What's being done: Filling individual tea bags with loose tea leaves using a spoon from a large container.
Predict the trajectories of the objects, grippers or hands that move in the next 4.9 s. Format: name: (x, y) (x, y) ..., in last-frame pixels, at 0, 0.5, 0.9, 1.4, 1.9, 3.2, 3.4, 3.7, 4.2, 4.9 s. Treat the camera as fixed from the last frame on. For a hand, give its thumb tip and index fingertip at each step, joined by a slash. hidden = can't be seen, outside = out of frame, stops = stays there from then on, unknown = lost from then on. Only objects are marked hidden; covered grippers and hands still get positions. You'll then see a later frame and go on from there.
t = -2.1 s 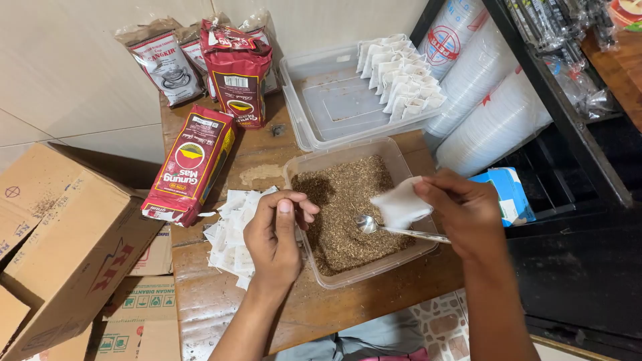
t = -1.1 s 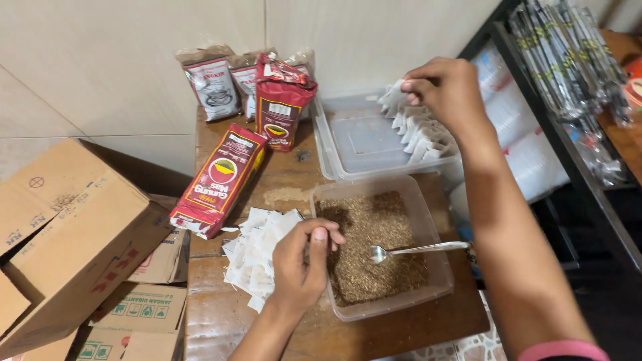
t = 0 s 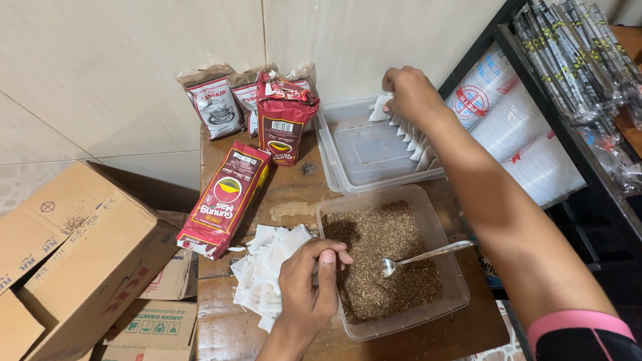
white drawstring tea bag: hidden hidden hidden hidden (297, 256) (384, 260) (390, 277) (384, 279) (383, 275) (385, 274)
left hand: (330, 255)/(344, 248) (284, 242)/(300, 231) (293, 243)/(288, 230) (297, 242)/(292, 228) (290, 239)/(287, 237) (392, 301)/(373, 242) (402, 300)/(395, 258) (394, 294)/(389, 263) stops
right hand: (391, 109)/(389, 91) (447, 135)/(465, 116) (516, 248)/(513, 245) (511, 267)/(504, 263) (507, 275)/(500, 271) (403, 280)/(403, 277) (404, 293)/(399, 288) (387, 296)/(395, 278) (387, 288)/(401, 288) (391, 289)/(397, 283)

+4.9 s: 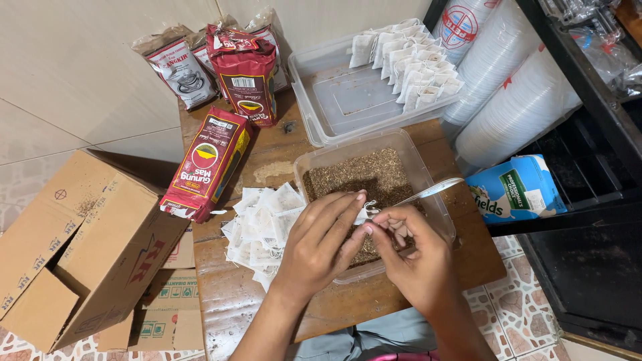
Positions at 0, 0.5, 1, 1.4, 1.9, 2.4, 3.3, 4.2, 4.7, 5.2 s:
white drawstring tea bag: (362, 215) (360, 215) (362, 214) (358, 215) (359, 213) (354, 216) (355, 213) (356, 216) (356, 216) (341, 206)
left hand: (370, 228)/(362, 200) (370, 227)/(361, 197) (368, 225)/(364, 199) (367, 221)/(361, 193) (362, 224)/(357, 193) (367, 225)/(357, 194) (361, 224)/(361, 198) (356, 220)/(358, 195) (354, 219)/(359, 192) (341, 211)/(340, 185)
right hand: (371, 230)/(376, 223) (374, 227)/(372, 220) (378, 223)/(376, 225) (381, 218)/(381, 218) (372, 223)/(378, 206) (369, 227)/(377, 201) (368, 228)/(367, 211) (358, 236)/(365, 217) (357, 241)/(365, 220) (453, 186)/(473, 170)

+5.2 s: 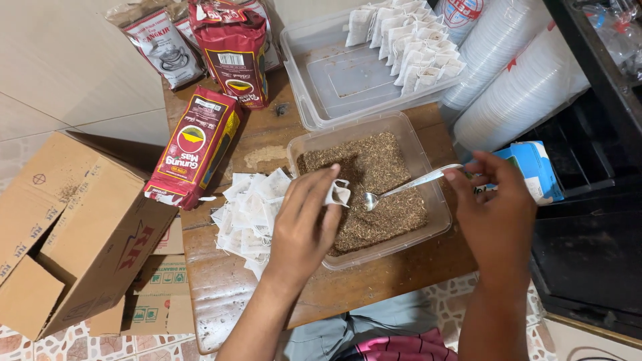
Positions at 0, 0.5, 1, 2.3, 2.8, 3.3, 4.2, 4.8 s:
white drawstring tea bag: (336, 194) (335, 191) (335, 191) (341, 195) (345, 203) (350, 208) (347, 203) (344, 200)
long metal spoon: (413, 183) (411, 186) (406, 194) (454, 192) (446, 196) (421, 195) (451, 188) (440, 199)
left hand: (335, 198)/(335, 171) (333, 196)/(335, 167) (335, 196)/(336, 167) (343, 200)/(340, 169) (353, 209)/(348, 175) (362, 221)/(352, 173) (363, 215)/(349, 172) (358, 209)/(342, 167)
right hand: (451, 172)/(472, 156) (433, 169)/(444, 165) (417, 191)/(399, 185) (511, 185)/(496, 196) (511, 183)/(490, 195) (462, 175)/(443, 175) (502, 182)/(480, 178) (491, 191)/(480, 192)

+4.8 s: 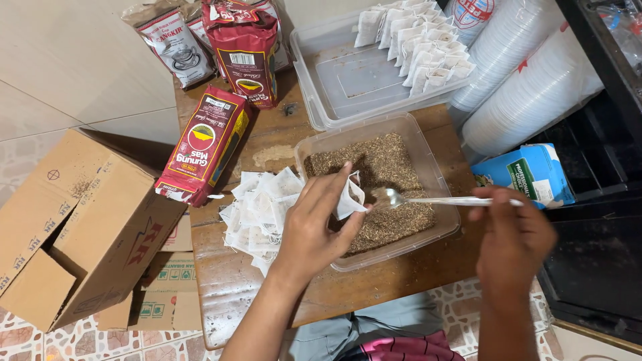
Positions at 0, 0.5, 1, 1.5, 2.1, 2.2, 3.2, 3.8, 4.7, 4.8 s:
long metal spoon: (446, 201) (450, 201) (412, 209) (429, 210) (428, 218) (433, 215) (402, 230) (459, 206) (467, 196) (457, 195)
left hand: (364, 209)/(349, 167) (369, 215)/(357, 173) (375, 221)/(361, 173) (372, 217)/(360, 173) stops
right hand: (497, 193)/(487, 194) (519, 194)/(502, 200) (435, 204)/(422, 201) (500, 221)/(479, 210) (471, 212)/(454, 211) (478, 209)/(463, 207) (433, 241)/(413, 234) (519, 208)/(504, 205) (546, 185)/(523, 189) (532, 183)/(513, 190)

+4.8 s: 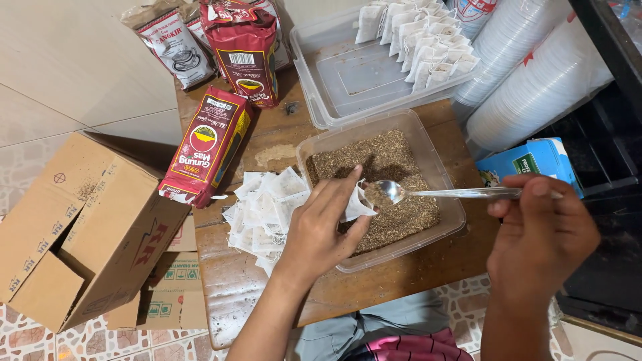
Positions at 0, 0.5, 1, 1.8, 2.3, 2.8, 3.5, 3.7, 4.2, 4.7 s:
long metal spoon: (459, 193) (424, 221) (441, 215) (459, 188) (418, 216) (438, 215) (468, 190) (443, 201) (451, 202) (455, 190)
left hand: (372, 215)/(358, 171) (374, 212)/(360, 170) (374, 212)/(358, 168) (376, 215)/(356, 167) (377, 216)/(348, 160) (372, 213)/(356, 164) (370, 212)/(353, 165) (369, 212)/(352, 164) (369, 211)/(351, 162) (373, 218)/(355, 165)
right hand: (537, 179)/(517, 187) (495, 255)/(477, 249) (483, 212)/(468, 209) (537, 173)/(515, 183) (475, 243)/(456, 234) (513, 243)/(495, 229) (525, 188)/(509, 189) (484, 196)/(471, 193) (511, 187)/(494, 191) (530, 173)/(507, 186)

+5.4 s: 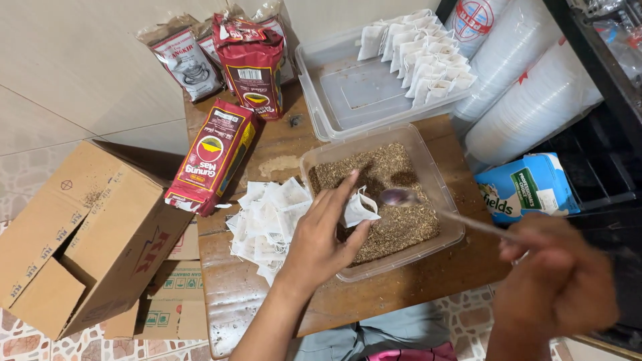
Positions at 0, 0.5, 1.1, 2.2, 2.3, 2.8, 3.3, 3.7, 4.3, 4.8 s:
long metal spoon: (456, 218) (420, 223) (487, 203) (435, 225) (442, 221) (439, 225) (428, 218) (438, 224) (436, 224) (429, 225)
left hand: (371, 221)/(355, 174) (370, 218)/(354, 172) (370, 222)/(355, 175) (371, 224)/(361, 175) (371, 225)/(361, 174) (374, 228)/(360, 175) (356, 210)/(360, 203) (364, 215)/(366, 205) (357, 214)/(357, 203) (355, 215)/(355, 207)
right hand: (557, 262)/(514, 240) (455, 219)/(441, 218) (556, 191)/(532, 199) (503, 250)/(480, 233) (520, 242)/(499, 230) (502, 232)/(481, 223) (499, 233)/(482, 227) (518, 247)/(496, 241) (528, 256)/(499, 239) (516, 240)/(492, 233)

